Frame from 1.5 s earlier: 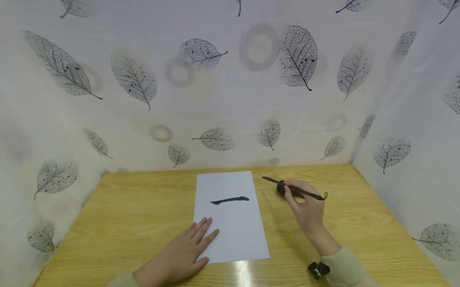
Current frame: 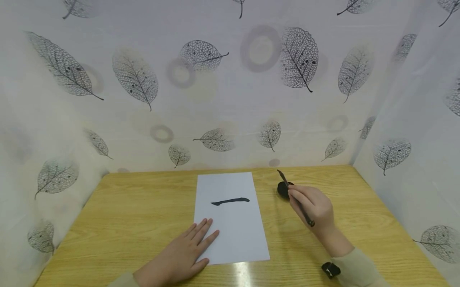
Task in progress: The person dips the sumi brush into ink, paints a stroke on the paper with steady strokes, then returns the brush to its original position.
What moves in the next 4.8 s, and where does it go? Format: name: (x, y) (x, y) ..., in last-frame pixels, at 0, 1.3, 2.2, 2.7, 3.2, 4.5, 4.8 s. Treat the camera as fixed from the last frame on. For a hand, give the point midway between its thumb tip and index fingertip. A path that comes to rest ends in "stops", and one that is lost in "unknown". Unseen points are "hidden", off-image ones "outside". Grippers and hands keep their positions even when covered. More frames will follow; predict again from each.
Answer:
dark sumi calligraphy brush: (295, 199) (302, 204) (309, 208) (311, 211) (312, 214) (306, 222) (307, 223)
right hand: (290, 193) (299, 198) (309, 203) (312, 206) (311, 210) (304, 223) (306, 225)

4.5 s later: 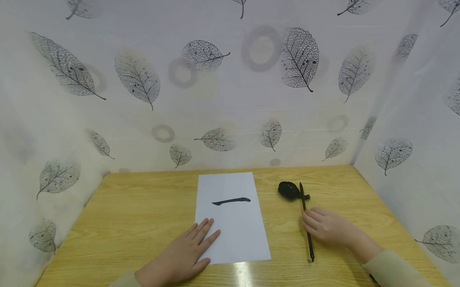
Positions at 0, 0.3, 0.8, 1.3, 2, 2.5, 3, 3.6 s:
right hand: (305, 223) (306, 225) (310, 223) (312, 220) (314, 220) stops

